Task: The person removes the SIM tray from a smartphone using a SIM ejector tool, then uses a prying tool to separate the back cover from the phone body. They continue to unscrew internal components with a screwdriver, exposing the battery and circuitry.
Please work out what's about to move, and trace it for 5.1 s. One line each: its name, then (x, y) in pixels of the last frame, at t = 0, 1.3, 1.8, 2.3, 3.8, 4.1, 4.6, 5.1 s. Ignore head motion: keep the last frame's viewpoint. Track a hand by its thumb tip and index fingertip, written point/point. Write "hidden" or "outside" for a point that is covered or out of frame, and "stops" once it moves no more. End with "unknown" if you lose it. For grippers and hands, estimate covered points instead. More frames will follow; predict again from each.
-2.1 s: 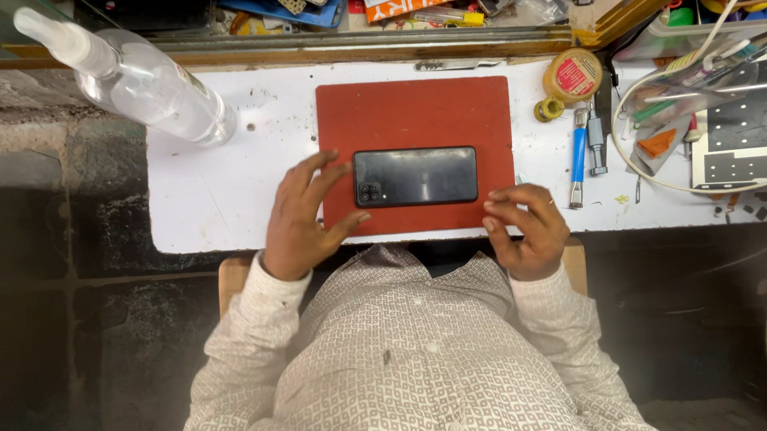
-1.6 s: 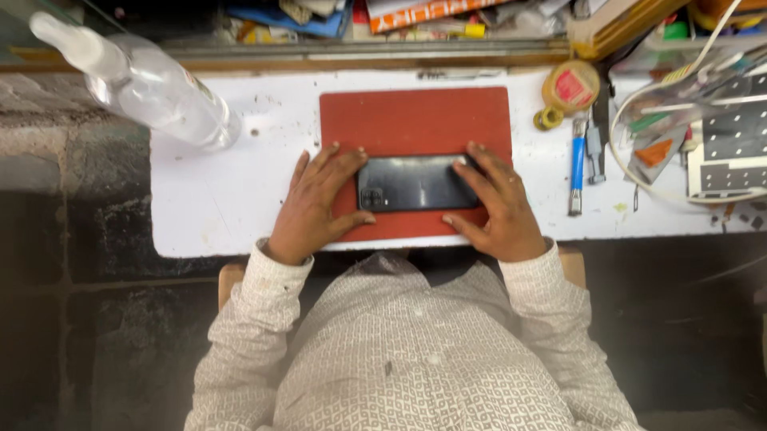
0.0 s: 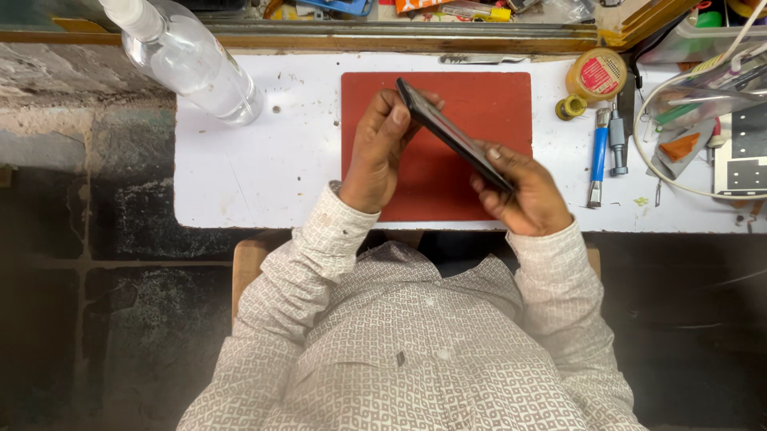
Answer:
black smartphone: (455, 138) (442, 133) (434, 137) (441, 134) stops
SIM ejector pin with long black handle: hidden hidden hidden (702, 132) (565, 70) (559, 58) (561, 61) (555, 69)
left hand: (401, 110)/(406, 111) (397, 74)/(415, 79) (388, 70)/(415, 82) (396, 74)/(415, 85) (405, 81)/(412, 81) stops

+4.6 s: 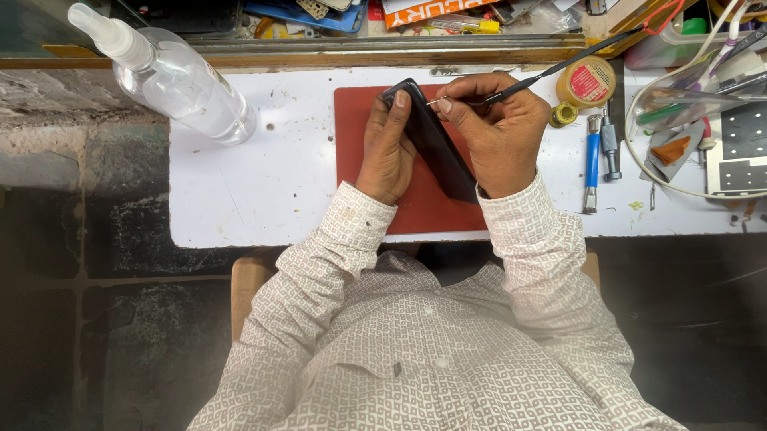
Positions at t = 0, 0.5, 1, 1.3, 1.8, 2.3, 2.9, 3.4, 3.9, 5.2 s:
black smartphone: (436, 142) (432, 142) (435, 139) (437, 138) (430, 133) (426, 129) (429, 128) (427, 154) (440, 168) (428, 161)
SIM ejector pin with long black handle: (551, 71) (546, 79) (584, 81) (586, 63) stops
SIM tray: hidden hidden hidden hidden hidden (438, 71) (427, 69) (322, 144) (286, 182) (308, 129)
left hand: (397, 95)/(407, 96) (398, 97)/(404, 96) (395, 94)/(399, 92) (400, 95)/(398, 93) (403, 98)/(400, 95) (407, 99)/(399, 98) (395, 92)/(390, 93) (407, 158)/(383, 151) (403, 200)/(387, 165) (301, 129)/(299, 123)
right hand: (442, 101)/(451, 89) (433, 107)/(438, 103) (482, 91)/(490, 82) (539, 112)/(589, 86) (432, 79)/(432, 75) (452, 63)/(454, 58) (433, 59)/(431, 55) (321, 145)/(323, 140) (329, 173)/(331, 152) (462, 196)/(484, 119)

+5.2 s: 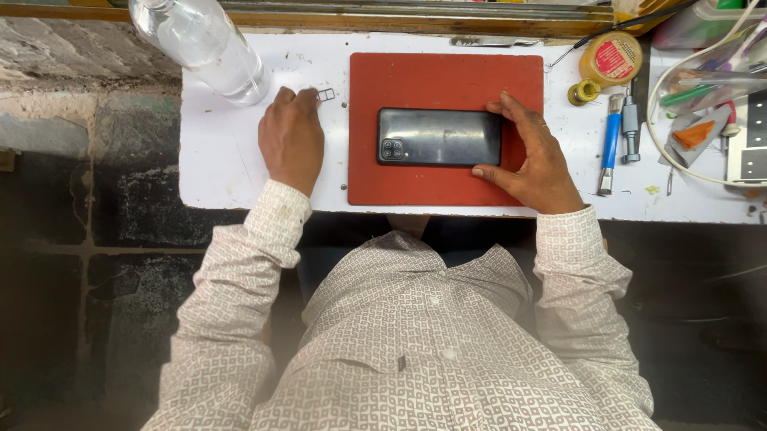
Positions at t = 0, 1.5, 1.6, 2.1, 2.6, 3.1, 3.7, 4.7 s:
SIM tray: (321, 96) (321, 50) stops
small metal prying blade: (552, 168) (552, 168) (552, 168) (550, 171) (545, 207) (517, 149) (406, 102) (405, 101)
left hand: (314, 98)/(312, 91) (391, 179)/(383, 115) (391, 178)/(382, 113) (400, 161)/(371, 104) (399, 149)/(371, 109) (407, 127)/(394, 99) (415, 133)/(403, 105) (415, 130)/(403, 102)
right hand: (473, 176)/(501, 95) (464, 185)/(471, 154) (464, 183)/(471, 156) (545, 191)/(550, 169) (540, 219)/(546, 207) (526, 136)/(521, 121) (421, 105)/(409, 95) (416, 101)/(406, 96)

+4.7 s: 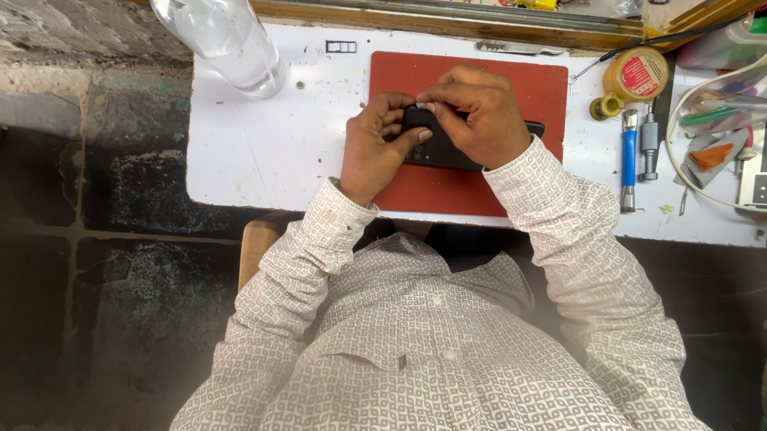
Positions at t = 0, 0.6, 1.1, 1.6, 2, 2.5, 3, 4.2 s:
small metal prying blade: (425, 105) (434, 106) (437, 107) (441, 107) (458, 108) (461, 109) (475, 111) (475, 111)
right hand: (432, 103)/(422, 98) (442, 102)/(428, 99) (444, 103)/(430, 102) (452, 104)/(438, 104) (468, 106)/(452, 104) (472, 108)/(458, 104) (487, 108)/(470, 105) (481, 109)/(471, 101)

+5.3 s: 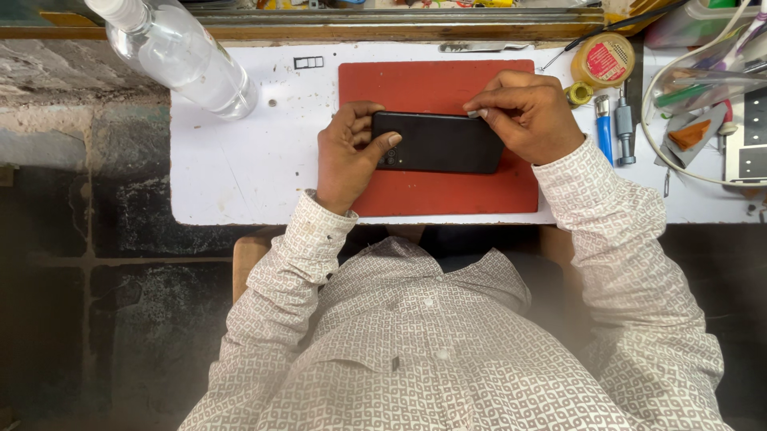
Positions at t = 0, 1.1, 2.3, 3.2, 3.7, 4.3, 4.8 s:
small metal prying blade: (476, 113) (503, 114) (499, 119) (502, 127) stops
left hand: (395, 136)/(381, 111) (394, 132)/(378, 103) (484, 157)/(481, 114) (485, 161)/(484, 117) (486, 161)/(485, 117) (487, 158)/(487, 116) (484, 153)/(488, 111)
right hand: (486, 110)/(470, 108) (508, 114)/(502, 102) (504, 121)/(497, 110) (503, 125)/(502, 118) (505, 128)/(502, 121) (511, 124)/(505, 119) (502, 130)/(498, 120)

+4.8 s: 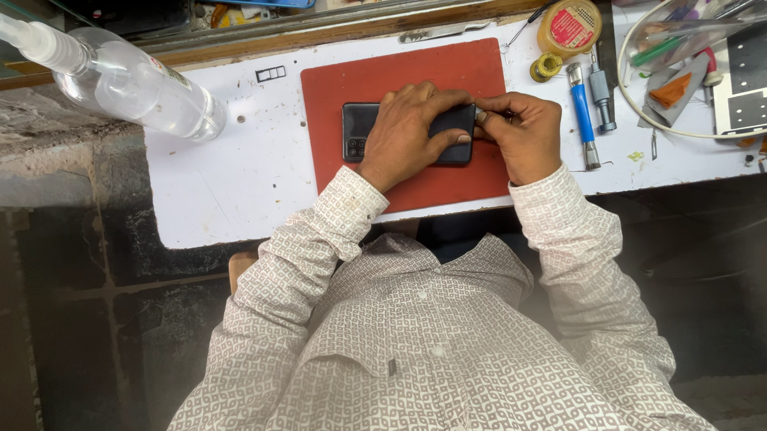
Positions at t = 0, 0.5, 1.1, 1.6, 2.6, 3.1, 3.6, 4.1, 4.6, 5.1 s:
black smartphone: (409, 134) (408, 133) (402, 113) (424, 88) (432, 90) (425, 79) stops
small metal prying blade: (479, 114) (481, 123) (476, 106) (484, 60) (474, 24) (439, 1) (441, 2) (454, 30) (435, 3) (434, 1)
left hand: (465, 140)/(464, 97) (466, 138)/(464, 96) (465, 109)/(452, 65) (471, 70)/(465, 21) (432, 38)/(408, 8) (428, 27)/outside (426, 27)/(421, 2) (419, 26)/(413, 1) stops
right hand: (481, 113)/(476, 104) (486, 123)/(479, 114) (480, 104)/(477, 94) (497, 58)/(481, 42) (482, 25)/(472, 13) (451, 1)/outside (450, 4)/outside (459, 24)/(454, 14) (442, 6)/outside (444, 1)/outside

